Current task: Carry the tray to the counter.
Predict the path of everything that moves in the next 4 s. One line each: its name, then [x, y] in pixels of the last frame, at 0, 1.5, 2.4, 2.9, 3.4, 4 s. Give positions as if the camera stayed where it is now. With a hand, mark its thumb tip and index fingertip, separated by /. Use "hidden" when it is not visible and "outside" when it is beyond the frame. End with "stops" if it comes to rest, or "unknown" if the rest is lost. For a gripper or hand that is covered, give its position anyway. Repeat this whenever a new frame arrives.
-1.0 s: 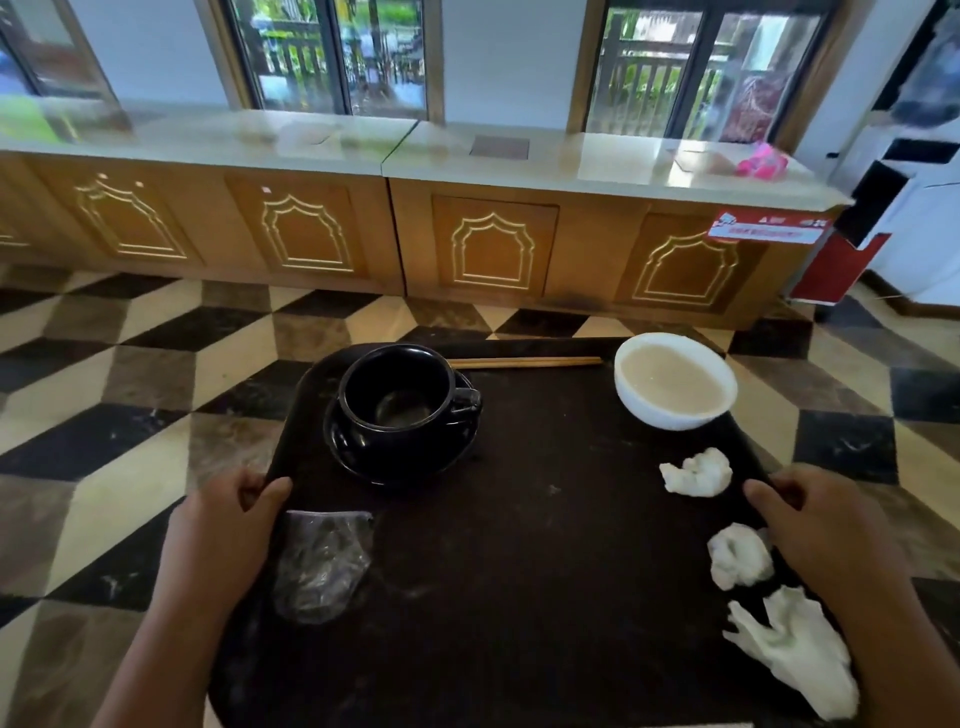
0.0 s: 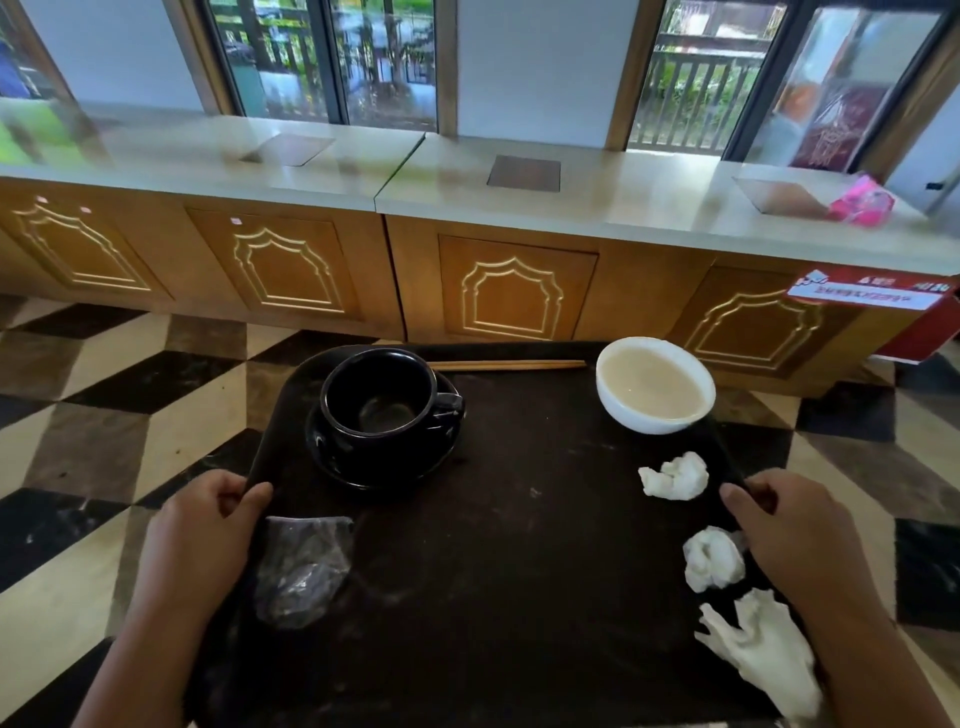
dark brown serving tray with dishes: [502, 533] [496, 198] [501, 153] [520, 167] [522, 178] [522, 186]
left hand: [271, 482]/[264, 489] [404, 177]/[402, 182] [437, 139]/[435, 141] [461, 155]/[458, 160] [466, 168]/[462, 173] [465, 175]/[462, 180]
right hand: [723, 486]/[729, 504] [584, 192]/[586, 197] [567, 159]/[568, 162] [579, 171]/[580, 176] [578, 181]/[579, 186] [579, 189]/[580, 193]

